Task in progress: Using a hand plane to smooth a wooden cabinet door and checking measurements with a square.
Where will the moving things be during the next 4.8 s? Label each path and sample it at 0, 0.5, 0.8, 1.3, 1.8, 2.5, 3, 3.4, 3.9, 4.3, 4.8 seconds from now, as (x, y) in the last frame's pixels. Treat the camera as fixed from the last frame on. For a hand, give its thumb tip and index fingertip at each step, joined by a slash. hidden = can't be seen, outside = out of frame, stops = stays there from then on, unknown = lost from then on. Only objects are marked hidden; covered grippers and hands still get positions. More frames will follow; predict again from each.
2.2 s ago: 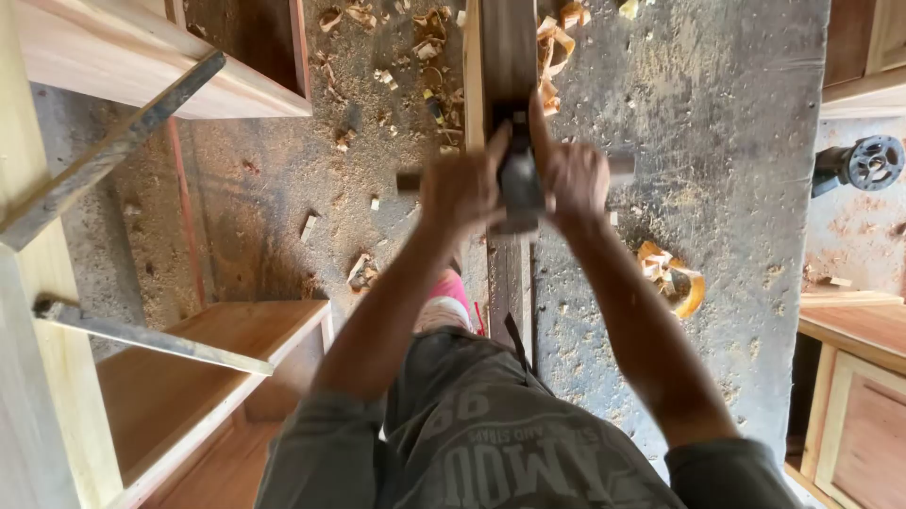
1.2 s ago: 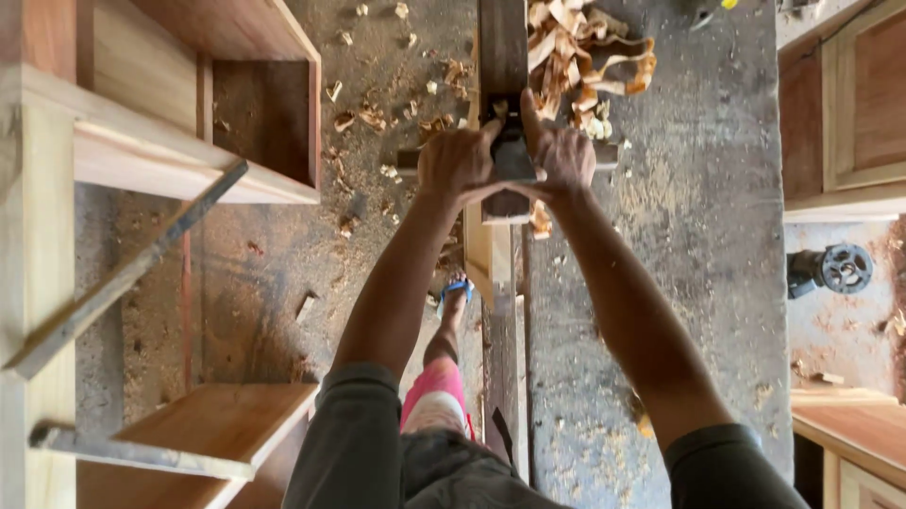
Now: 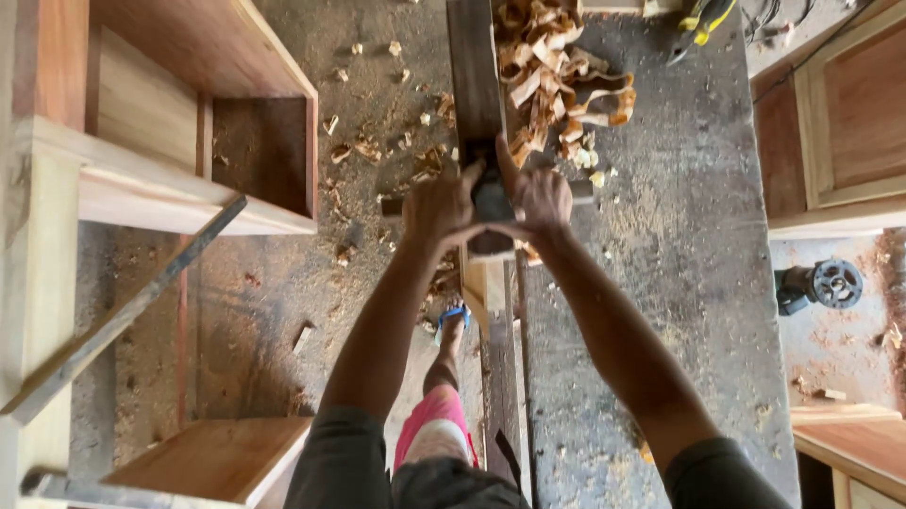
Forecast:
dark wooden hand plane with cross handle: (480, 127) (476, 36) (475, 26) (474, 24) (484, 267) (470, 3) (481, 237) (474, 80) (483, 72) (494, 208) (498, 312)
left hand: (493, 201)/(475, 162) (504, 122)/(469, 72) (505, 101)/(464, 58) (505, 94)/(463, 56) (502, 351)/(484, 295) (500, 78)/(466, 33) (498, 326)/(482, 265) (496, 166)/(472, 108) (515, 122)/(472, 76) (515, 288)/(487, 223) (528, 424)/(496, 354)
right hand: (502, 234)/(516, 165) (474, 103)/(502, 28) (469, 96)/(489, 29) (477, 86)/(490, 28) (501, 334)/(512, 274) (489, 101)/(501, 18) (506, 313)/(515, 242) (487, 235)/(506, 155) (481, 181)/(503, 99) (500, 295)/(523, 213) (516, 386)/(529, 330)

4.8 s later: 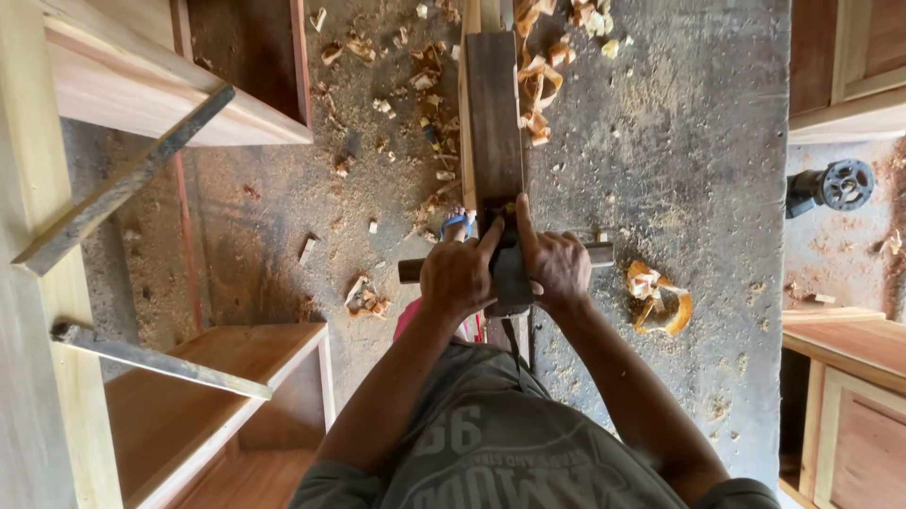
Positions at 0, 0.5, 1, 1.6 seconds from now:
dark wooden hand plane with cross handle: (498, 177) (498, 121) outside (687, 262)
light wooden panelled cabinet door: (467, 106) (467, 106) (467, 106) (483, 66)
left hand: (526, 283)/(495, 220) (521, 228)/(494, 167) outside (505, 199)/(482, 178)
right hand: (515, 255)/(529, 194) (518, 209)/(541, 159) outside (641, 312)/(684, 293)

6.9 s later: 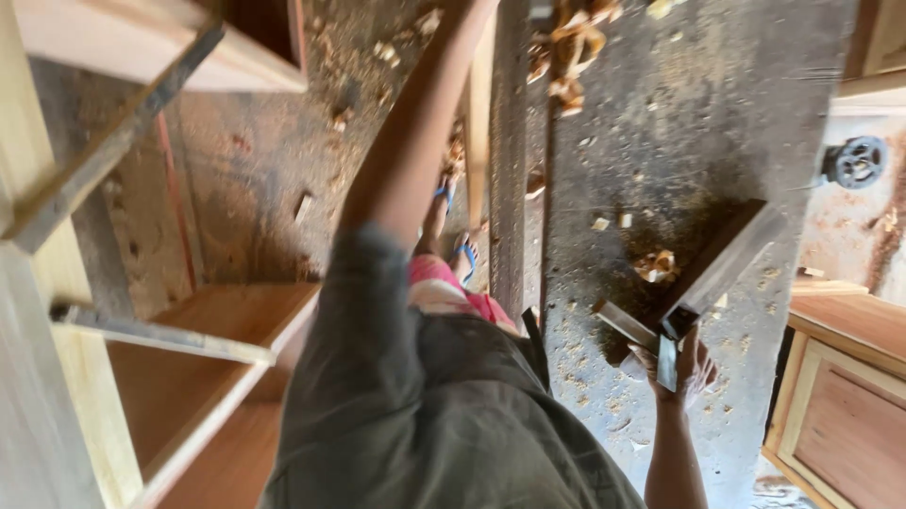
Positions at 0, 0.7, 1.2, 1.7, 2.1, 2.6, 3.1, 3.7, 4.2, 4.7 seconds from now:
light wooden panelled cabinet door: (478, 106) (535, 134) (479, 137) (501, 129) (503, 101) (503, 122) (524, 135) (549, 208) (537, 369) hidden
left hand: outside (523, 229)/(513, 138) (445, 209)/(423, 132) (499, 238)/(471, 183) (535, 252)/(497, 184) (545, 281)/(504, 206) (539, 307)/(511, 223) (554, 364)/(544, 308) unknown
right hand: (633, 347)/(703, 318) (638, 344)/(706, 320) (675, 361)/(711, 331) (650, 297)/(677, 269) (604, 242)/(603, 242) (513, 143)/(535, 139) (666, 341)/(684, 326) (562, 503)/(571, 495) outside outside

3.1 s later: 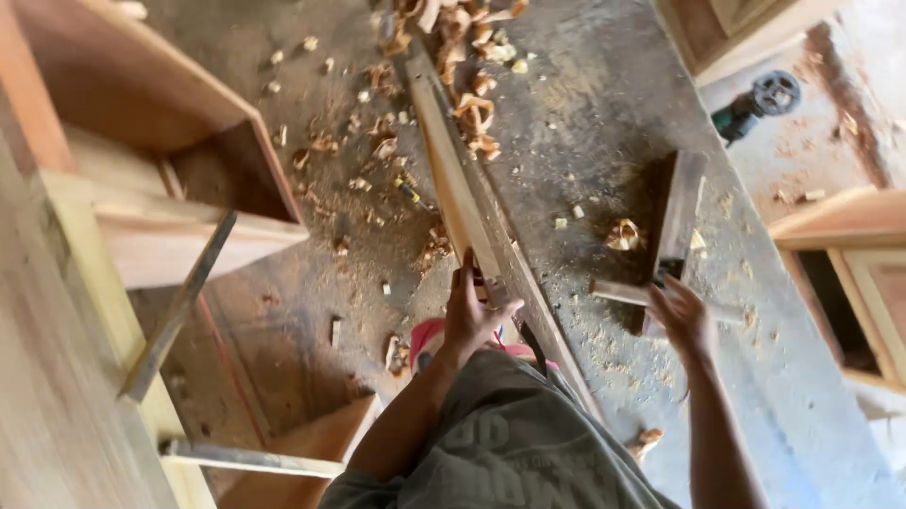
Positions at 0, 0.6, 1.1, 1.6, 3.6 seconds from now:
light wooden panelled cabinet door: (456, 184) (475, 204) (515, 319) stops
left hand: (523, 302)/(468, 245) (571, 354)/(537, 308) unknown
right hand: (652, 291)/(667, 275) (661, 504)/(670, 495) outside outside outside

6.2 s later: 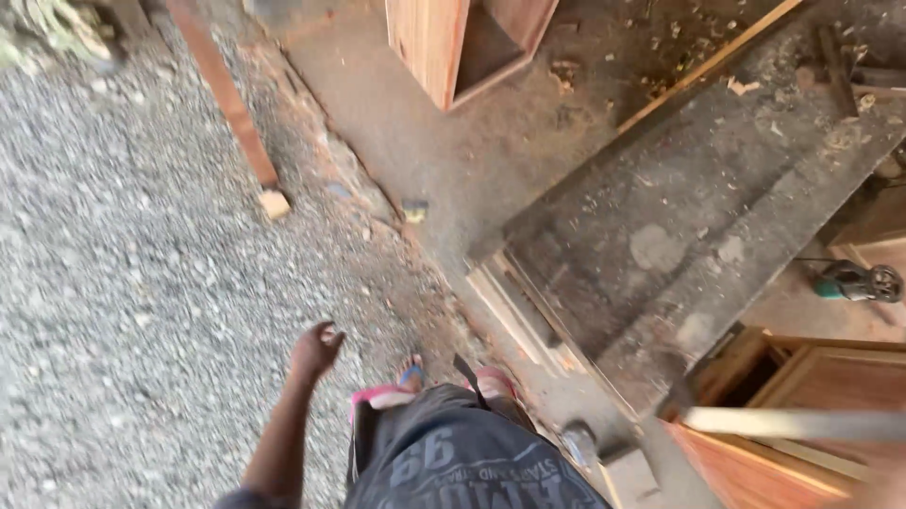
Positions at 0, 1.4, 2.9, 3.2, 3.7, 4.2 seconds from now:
light wooden panelled cabinet door: (715, 59) (715, 59) (752, 21) outside (791, 1) (774, 13)
left hand: (346, 336)/(333, 324) outside outside outside outside outside

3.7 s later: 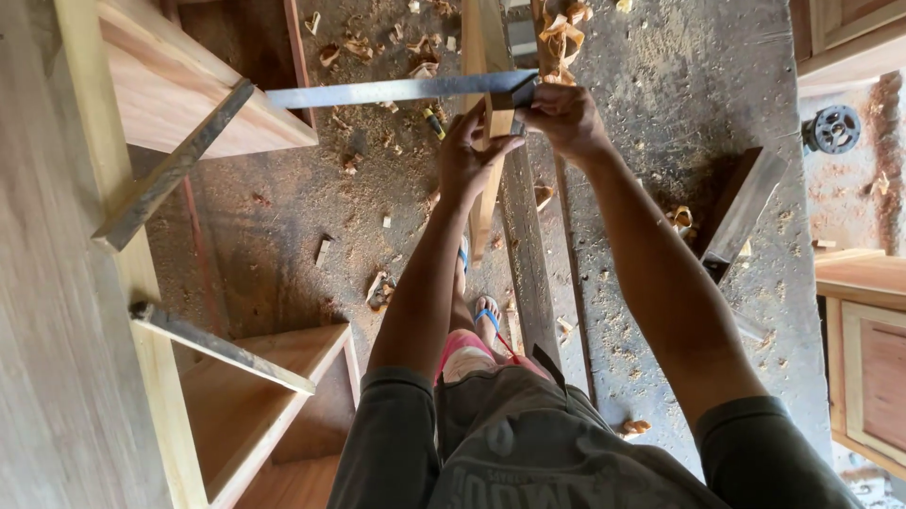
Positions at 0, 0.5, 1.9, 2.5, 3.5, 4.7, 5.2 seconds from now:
light wooden panelled cabinet door: (487, 64) (487, 94) (481, 140) (476, 141) (475, 148) (435, 170) (479, 128)
metal try square: (418, 89) (409, 56) outside outside outside (679, 65) (679, 65)
left hand: (521, 145)/(491, 99) (518, 115)/(491, 70) (482, 228)/(462, 172) (482, 221)/(458, 176) (462, 230)/(443, 181) (319, 160)/(294, 145) (537, 225)/(495, 189)
right hand: (521, 109)/(515, 105) (516, 74)/(511, 67) outside outside outside (460, 143)/(464, 144) (477, 96)/(494, 100)

